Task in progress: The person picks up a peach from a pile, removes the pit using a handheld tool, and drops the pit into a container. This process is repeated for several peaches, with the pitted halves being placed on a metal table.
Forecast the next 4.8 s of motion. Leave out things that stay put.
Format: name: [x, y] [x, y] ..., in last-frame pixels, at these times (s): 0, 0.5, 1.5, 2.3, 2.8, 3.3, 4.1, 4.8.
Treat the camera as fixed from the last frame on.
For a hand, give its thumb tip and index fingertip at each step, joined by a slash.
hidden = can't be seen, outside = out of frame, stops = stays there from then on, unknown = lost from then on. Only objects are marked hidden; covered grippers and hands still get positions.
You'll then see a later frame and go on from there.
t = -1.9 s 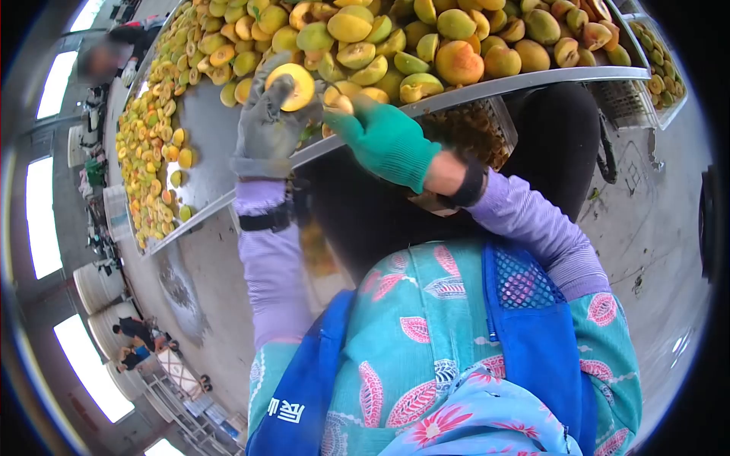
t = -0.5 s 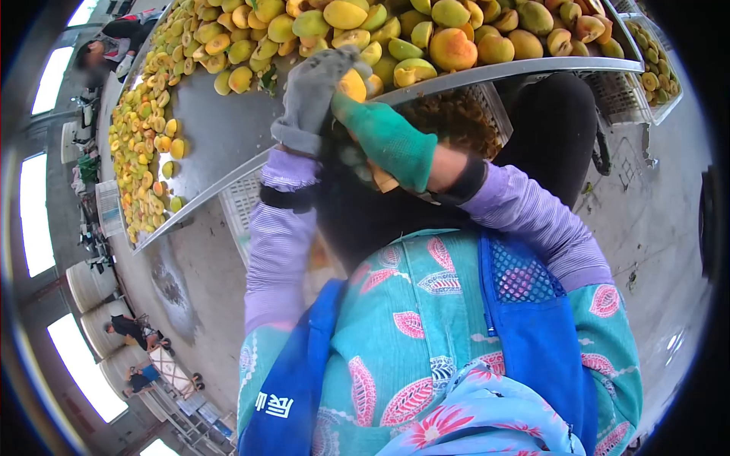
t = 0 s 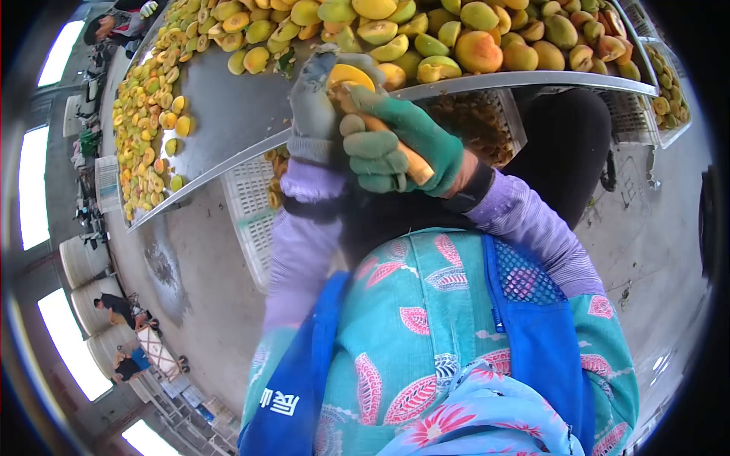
wooden-handled pitting tool: [386, 139] [412, 148] [365, 56] [377, 88] [397, 129] [415, 161] [375, 63] [410, 158]
yellow peach half: [257, 59] [257, 59] [342, 58] [370, 70] [385, 69] hidden hidden hidden
yellow-green peach half: hidden hidden hidden hidden hidden hidden [355, 53] [392, 72]
left hand: [319, 49]/[359, 62] [255, 85]/[238, 77] [339, 52]/[351, 40] [353, 57]/[354, 46] [362, 35]/[399, 55] [289, 81]/[283, 60] [374, 49]/[357, 29] [394, 48]/[400, 54]
right hand: [359, 91]/[366, 123] [392, 103]/[389, 137] [353, 54]/[364, 78] [366, 84]/[368, 117] [374, 75]/[371, 112] [398, 112]/[395, 144] [366, 68]/[382, 77] [382, 82]/[373, 118]

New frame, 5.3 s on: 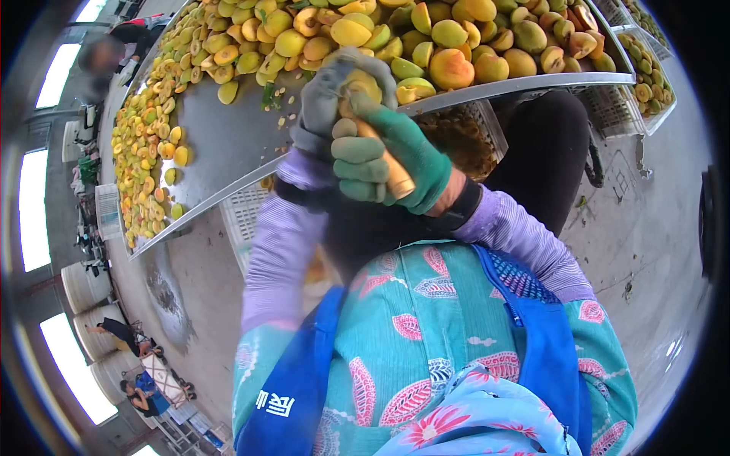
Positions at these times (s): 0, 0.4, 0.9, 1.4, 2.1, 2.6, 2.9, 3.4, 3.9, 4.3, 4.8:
wooden-handled pitting tool: [379, 152] [406, 181] [348, 109] [355, 114] [397, 145] [381, 153] [385, 138] [391, 178] [413, 184] [388, 90] [349, 95]
large yellow peach half: [337, 93] [337, 93] [330, 100] [340, 102] [382, 78] [374, 80] [380, 68] [356, 102] hidden hidden hidden
small green peach half: hidden hidden hidden hidden hidden hidden hidden hidden hidden [315, 66] [340, 79]
left hand: [348, 63]/[378, 72] [286, 133]/[282, 136] [312, 103]/[318, 91] [311, 80]/[334, 79] [352, 41]/[371, 46] [353, 44]/[372, 60] [368, 39]/[384, 57] [317, 81]/[354, 80] [283, 134]/[270, 130] [318, 67]/[323, 53] [338, 70]/[335, 52]
right hand: [351, 100]/[353, 134] [386, 141]/[389, 163] [341, 121]/[361, 125] [344, 123]/[353, 132] [367, 91]/[364, 120] [356, 83]/[345, 123] [359, 80]/[356, 115] [352, 123]/[362, 162] [391, 140]/[390, 166] [378, 95]/[385, 107] [341, 112]/[360, 113]

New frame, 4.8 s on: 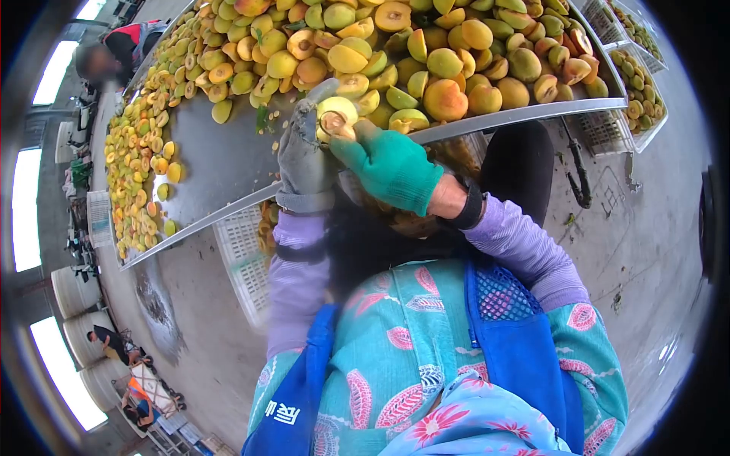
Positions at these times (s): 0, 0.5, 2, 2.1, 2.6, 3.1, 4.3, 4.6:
wooden-handled pitting tool: [344, 131] [356, 152] [402, 183] [376, 136] [373, 194] [364, 214] [361, 136] [369, 147]
small green peach half: [336, 117] [345, 142] [374, 120] [373, 113] [370, 115] [312, 137] hidden hidden
left hand: [335, 111]/[331, 88] [341, 112]/[357, 125] [358, 94]/[374, 102] [359, 84]/[377, 95] [374, 83]/[386, 101] [281, 107]/[306, 107] [314, 109]/[351, 102] [341, 117]/[362, 111]
right hand: [336, 151]/[354, 148] [351, 167]/[366, 163] [366, 123]/[361, 159] [365, 132]/[362, 146] [353, 117]/[339, 146] [335, 157]/[339, 201] [356, 159]/[372, 145] [368, 165]/[384, 154]

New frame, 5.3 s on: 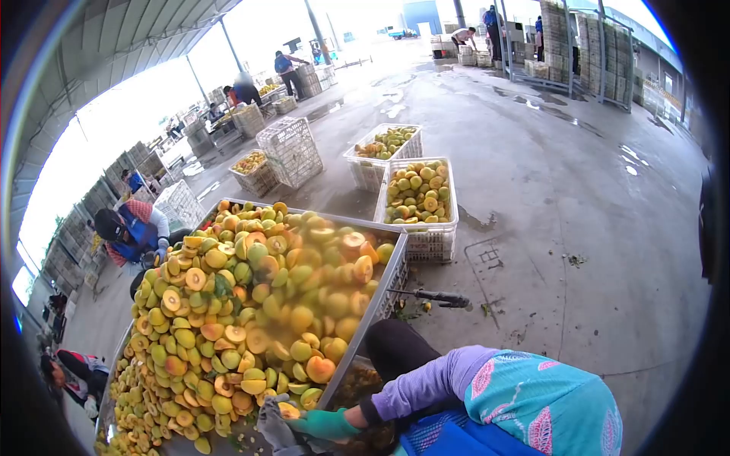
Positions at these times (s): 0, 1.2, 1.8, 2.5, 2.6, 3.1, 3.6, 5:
wooden-handled pitting tool: [299, 422] [336, 439] [319, 431] [290, 432] [291, 432] [301, 433] [295, 426] [340, 436]
pale yellow-green peach half: hidden hidden [249, 433] [279, 436] [277, 434] [289, 436] [287, 420] hidden
left hand: [263, 400]/[276, 398] outside/[244, 455] [258, 435]/[250, 425] [266, 436]/[266, 426] [258, 435]/[265, 422] [265, 426]/[276, 420] [268, 412]/[279, 410] outside
right hand: [286, 424]/[295, 431] [304, 428]/[320, 442] [287, 416]/[303, 433] [290, 438]/[302, 431] [291, 440]/[301, 431] [295, 438]/[303, 444] [290, 432]/[300, 442] [312, 429]/[318, 441]

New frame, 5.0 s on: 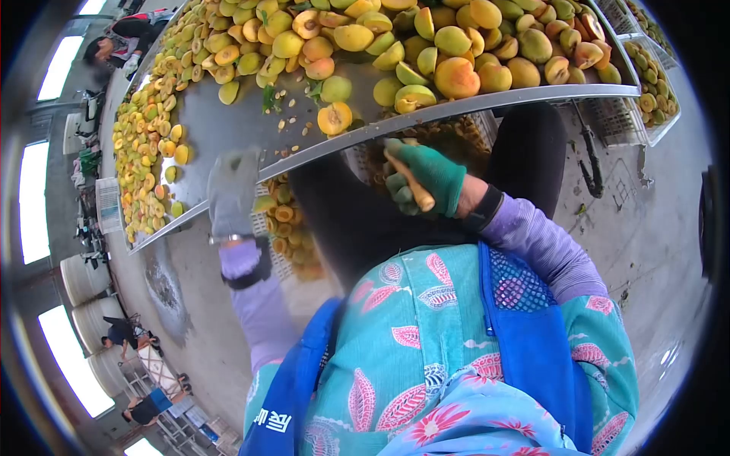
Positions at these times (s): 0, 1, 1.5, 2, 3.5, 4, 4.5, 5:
wooden-handled pitting tool: [408, 180] [364, 135] [386, 191] [370, 180] [353, 115] [384, 175] [386, 160] [432, 152]
orange peach half: [334, 117] [360, 120] [369, 112] [347, 114] hidden hidden hidden hidden
red-blushed peach half: [321, 67] [321, 67] [321, 67] [321, 67] [343, 104] [356, 102] [312, 124] hidden
left hand: [261, 152]/[261, 155] [332, 92]/[349, 88] [351, 80]/[371, 93] [349, 92]/[364, 96] [313, 79]/[344, 80] [350, 72]/[371, 94] [285, 110]/[317, 106] [353, 88]/[342, 66]
right hand: [384, 143]/[376, 164] [349, 139]/[352, 144] [354, 123]/[346, 153] [345, 125]/[344, 162] [346, 126]/[365, 128] [355, 121]/[352, 156] [374, 113]/[372, 150] [417, 102]/[416, 132]

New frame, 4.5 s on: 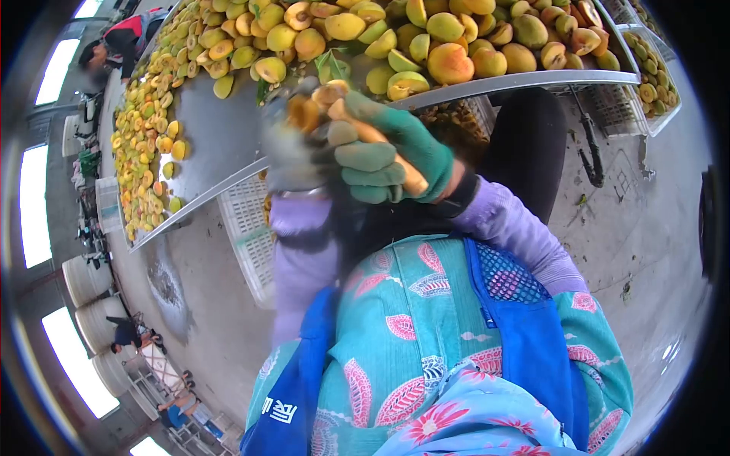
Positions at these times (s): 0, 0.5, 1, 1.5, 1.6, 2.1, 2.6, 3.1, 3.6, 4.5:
wooden-handled pitting tool: [374, 144] [424, 137] [350, 108] [372, 179] [378, 165] [415, 166] [402, 150] [346, 98] [356, 99] [412, 167]
green-skinned peach half: hidden hidden [337, 94] [347, 95] [354, 94] [243, 174] hidden hidden hidden hidden
yellow peach half: [270, 70] [270, 70] [270, 70] [270, 70] [270, 70] [270, 70] [271, 65] [316, 81] [344, 90] [368, 111]
left hand: [274, 99]/[307, 94] [346, 77]/[335, 56] [302, 78]/[336, 73] [329, 69]/[350, 78] [339, 65]/[356, 77] [223, 151]/[250, 145] [276, 70]/[274, 56] [311, 81]/[310, 67] [319, 76]/[317, 76] [356, 81]/[370, 83]
right hand: [361, 97]/[359, 133] [408, 87]/[407, 117] [340, 124]/[357, 124] [343, 112]/[339, 146] [343, 108]/[342, 145] [390, 122]/[390, 156] [373, 96]/[371, 126] [340, 105]/[351, 114] [344, 106]/[347, 114] [361, 120]/[368, 150]

